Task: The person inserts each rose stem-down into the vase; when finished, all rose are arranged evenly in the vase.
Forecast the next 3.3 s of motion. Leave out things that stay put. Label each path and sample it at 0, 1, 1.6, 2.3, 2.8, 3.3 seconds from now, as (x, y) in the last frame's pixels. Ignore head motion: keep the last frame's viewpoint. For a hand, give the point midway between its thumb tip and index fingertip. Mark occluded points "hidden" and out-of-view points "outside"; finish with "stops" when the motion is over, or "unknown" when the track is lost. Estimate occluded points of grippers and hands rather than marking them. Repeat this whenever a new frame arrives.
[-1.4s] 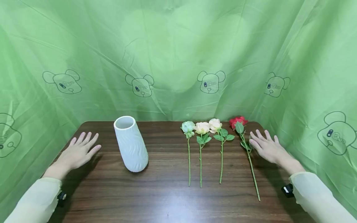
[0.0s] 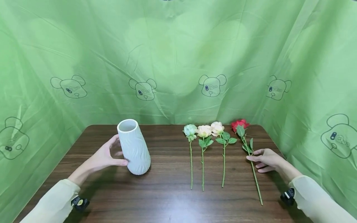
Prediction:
red rose: (246, 146) (244, 144) (240, 137) (229, 113) (227, 111) (216, 108)
right hand: (253, 157) (248, 158) (241, 151) (213, 129) (202, 115) (189, 114)

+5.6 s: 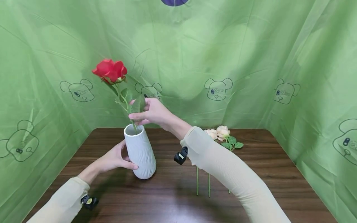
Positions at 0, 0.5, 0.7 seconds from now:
red rose: (124, 102) (121, 119) (121, 119)

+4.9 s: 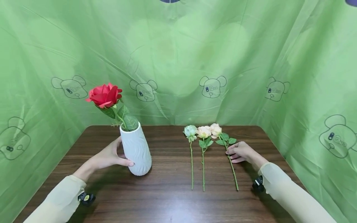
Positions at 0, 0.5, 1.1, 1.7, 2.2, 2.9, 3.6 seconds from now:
pale peach rose: (225, 145) (228, 144) (228, 135) (220, 124) (211, 115) (200, 103) (192, 92)
right hand: (227, 153) (228, 148) (227, 140) (217, 130) (206, 120) (190, 106) (181, 98)

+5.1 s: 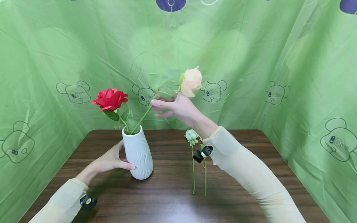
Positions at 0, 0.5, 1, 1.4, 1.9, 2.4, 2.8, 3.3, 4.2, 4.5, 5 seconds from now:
pale peach rose: (160, 93) (149, 91) (137, 96) (133, 102) (133, 110) stops
peach rose with yellow center: (204, 158) (204, 158) (204, 158) (204, 158) (204, 158) (204, 158) (204, 158) (204, 158) (207, 151) stops
right hand: (153, 98) (143, 95) (135, 104) (131, 113) (135, 123) (157, 122) (184, 122) (202, 138) (205, 157) (202, 159) (203, 160)

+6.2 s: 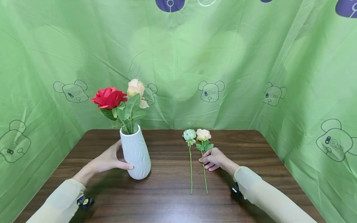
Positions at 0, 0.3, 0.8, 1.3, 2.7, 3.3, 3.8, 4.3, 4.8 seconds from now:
peach rose with yellow center: (202, 151) (202, 151) (202, 151) (202, 137) (196, 117) (192, 106) (184, 88) (178, 89) (165, 96)
right hand: (201, 161) (201, 160) (203, 157) (203, 143) (191, 122) (187, 110) (180, 92) (173, 93) (160, 103)

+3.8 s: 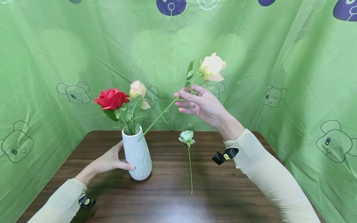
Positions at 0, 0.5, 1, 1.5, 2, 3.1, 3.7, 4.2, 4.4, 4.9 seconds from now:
peach rose with yellow center: (185, 89) (179, 90) (166, 97) (150, 101) (128, 106) (128, 124) stops
right hand: (181, 93) (174, 95) (161, 104) (144, 111) (127, 120) (138, 121) (180, 119) (192, 138) (192, 144) (189, 149)

